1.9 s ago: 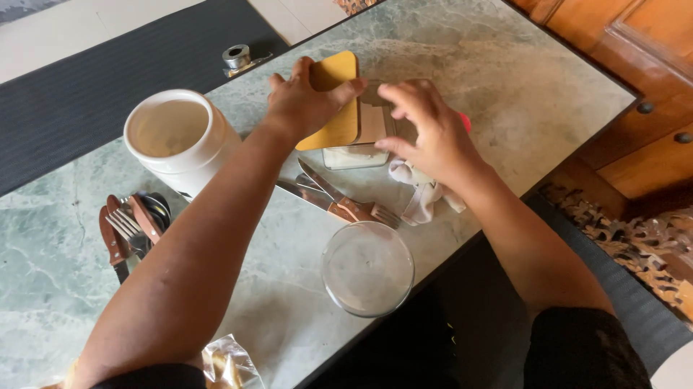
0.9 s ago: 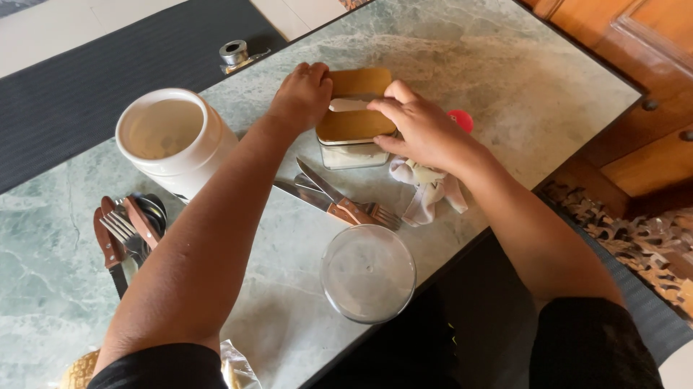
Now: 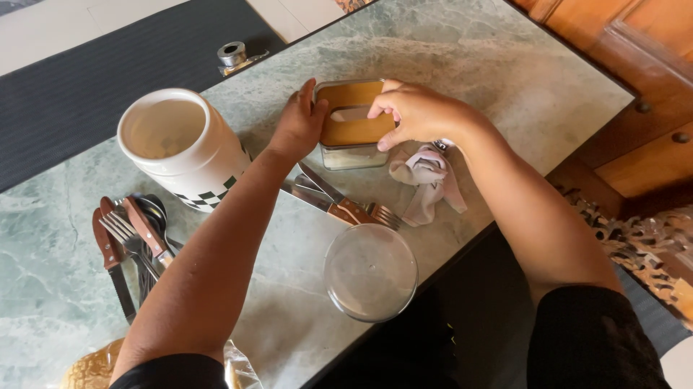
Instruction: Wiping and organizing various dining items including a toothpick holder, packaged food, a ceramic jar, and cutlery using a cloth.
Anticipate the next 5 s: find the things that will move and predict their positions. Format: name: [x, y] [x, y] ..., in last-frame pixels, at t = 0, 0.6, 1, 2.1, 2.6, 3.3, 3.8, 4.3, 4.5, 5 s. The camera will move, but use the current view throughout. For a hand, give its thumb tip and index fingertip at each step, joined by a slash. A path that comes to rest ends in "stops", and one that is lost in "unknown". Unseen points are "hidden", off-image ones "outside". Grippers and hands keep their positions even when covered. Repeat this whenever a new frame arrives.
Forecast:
wooden slotted lid: [353, 113] [352, 115] [354, 114] [368, 114] [372, 113] [395, 70] [497, 12] [520, 32] [531, 41] [531, 41]
clear napkin box: [354, 145] [354, 145] [354, 145] [370, 149] [374, 147] [394, 103] [482, 44] [505, 57] stops
left hand: [323, 101]/[312, 80] [322, 102]/[318, 102] [327, 117]/[312, 112] [333, 113]/[334, 98] [333, 114]/[334, 98] [321, 54]/[275, 18] [280, 222]/[262, 168] [181, 293]/[171, 272] [153, 284]/[105, 253] [220, 218]/[167, 175]
right hand: [383, 152]/[373, 120] [380, 152]/[364, 95] [385, 155]/[366, 85] [377, 162]/[371, 86] [378, 159]/[379, 90] [382, 116]/[387, 50] [477, 44]/[493, 30] [465, 47]/[475, 31] [506, 83]/[509, 65] [466, 286]/[461, 207]

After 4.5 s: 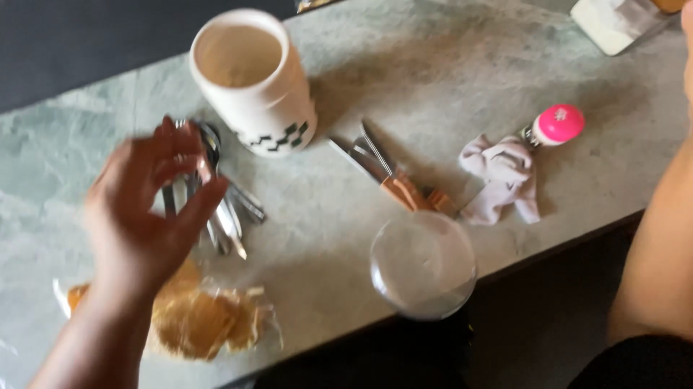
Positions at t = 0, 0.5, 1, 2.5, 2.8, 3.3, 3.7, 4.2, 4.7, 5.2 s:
pink-capped toothpick holder: [552, 128] [552, 128] [552, 128] [416, 130] [373, 158] [393, 190] [408, 193] [399, 194] [390, 203] [382, 188]
white cloth: [501, 177] [501, 177] [501, 177] [441, 262] [456, 239] [453, 321] outside [416, 346] [430, 311] [405, 324]
left hand: [221, 178]/[186, 135] [285, 136]/[245, 78] [309, 158]/[241, 69] [433, 256]/[404, 96] [381, 255]/[353, 137] [387, 270]/[396, 212] [362, 223]/[398, 187] [379, 216]/[411, 192] [370, 221]/[399, 195] [356, 206]/[389, 186]
right hand: [622, 58]/[633, 37] [519, 260]/[541, 177] [427, 295]/[475, 195] [457, 180]/[492, 141] [552, 105]/[532, 99] [580, 222]/[521, 173] [467, 340]/[505, 236] [454, 289]/[482, 199] [436, 304]/[457, 235] [404, 290]/[428, 271]

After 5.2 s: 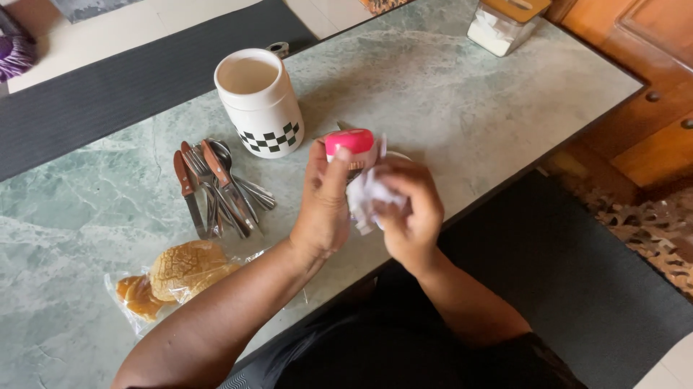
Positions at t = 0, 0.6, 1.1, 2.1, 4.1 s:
pink-capped toothpick holder: [352, 164] [363, 187] [367, 190] [525, 91] hidden
white cloth: [374, 197] [391, 191] [413, 171] [498, 177] [505, 188]
left hand: [330, 147]/[350, 138] [367, 170]/[359, 152] [370, 176]/[367, 145] [521, 145]/[487, 51] [256, 313]/[240, 245]
right hand: [374, 196]/[384, 174] [394, 196]/[403, 171] [430, 150]/[425, 128] [464, 129]/[495, 88] [515, 204]/[508, 158]

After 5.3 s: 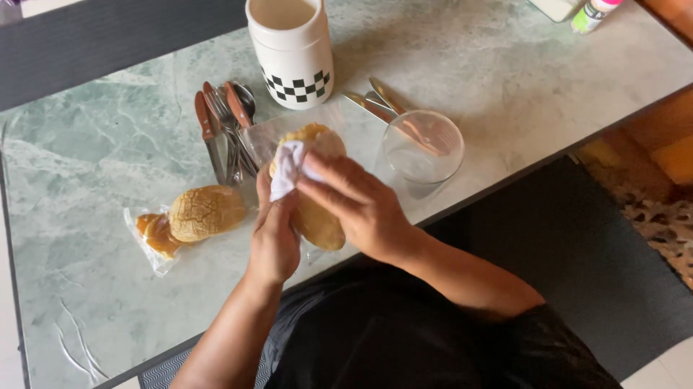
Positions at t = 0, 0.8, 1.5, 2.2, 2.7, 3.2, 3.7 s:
white cloth: [290, 168] [286, 142] [326, 197] [306, 185] [286, 178] [367, 246] [438, 280]
clear bag of yellow crackers: [314, 189] [311, 185] [307, 166] [321, 211] [311, 218] [251, 186] [464, 211]
left hand: [288, 196]/[283, 154] [285, 188]/[283, 155] [280, 177]/[277, 147] [266, 222]/[311, 176] [251, 210]/[305, 181] [216, 217]/[247, 174] [409, 324]/[407, 200]
right hand: [326, 195]/[306, 176] [331, 189]/[307, 172] [354, 229]/[342, 206] [356, 157]/[329, 132] [348, 156]/[321, 132] [378, 229]/[362, 239] [443, 263]/[466, 194]

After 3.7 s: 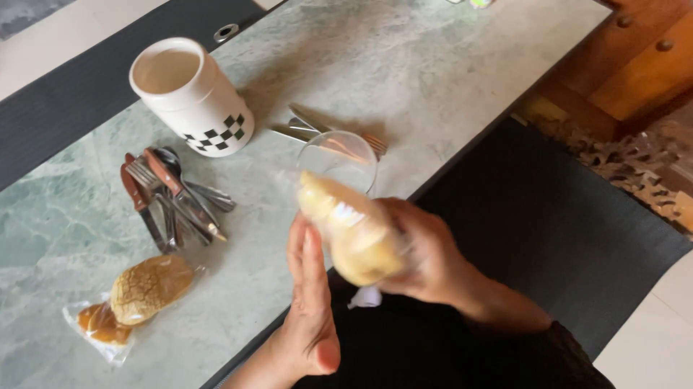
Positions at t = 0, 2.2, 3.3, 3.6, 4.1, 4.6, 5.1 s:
white cloth: [366, 296] hidden [180, 269] [185, 221] [242, 302] [238, 290] [237, 320]
clear bag of yellow crackers: [352, 230] [471, 25] stops
clear bag of yellow crackers: [134, 299] [139, 306] [209, 288] [207, 291] [170, 288] [186, 291] [211, 275]
left hand: [325, 360]/[309, 227] [158, 326]/[109, 274] [141, 296]/[215, 245] [139, 303]/[216, 248] [118, 304]/[171, 250] [169, 310]/[144, 271] [169, 296]/[183, 244]

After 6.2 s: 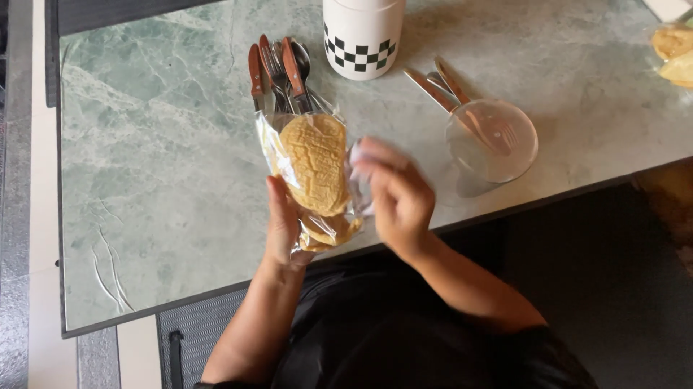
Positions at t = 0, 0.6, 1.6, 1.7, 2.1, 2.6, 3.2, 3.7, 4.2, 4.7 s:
white cloth: [361, 178] [450, 272] outside outside [540, 195] [537, 151] [535, 68] [522, 73] [432, 64] [298, 52]
clear bag of yellow crackers: [315, 176] [416, 241] [655, 87] [659, 86] [637, 56] stops
clear plastic cup: [489, 145] [489, 145] [489, 145] [489, 145] [489, 145] [490, 113] outside outside outside outside
white checkered ceramic jar: [363, 32] [363, 32] [363, 32] [363, 32] [363, 32] [360, 15] outside outside outside [263, 64]
left hand: [265, 178]/[319, 158] [338, 285]/[367, 207] [307, 148]/[282, 117] [317, 145]/[293, 108] [356, 94]/[296, 22] [380, 57]/outside [382, 47]/outside [387, 41]/outside [348, 4]/outside [283, 82]/[219, 24]
right hand: [370, 167]/[358, 157] [406, 307]/[407, 235] [679, 93]/[684, 61] [674, 81]/[672, 49] [533, 211]/[522, 118] [516, 173]/[529, 95] [524, 38]/outside [514, 50]/outside unknown

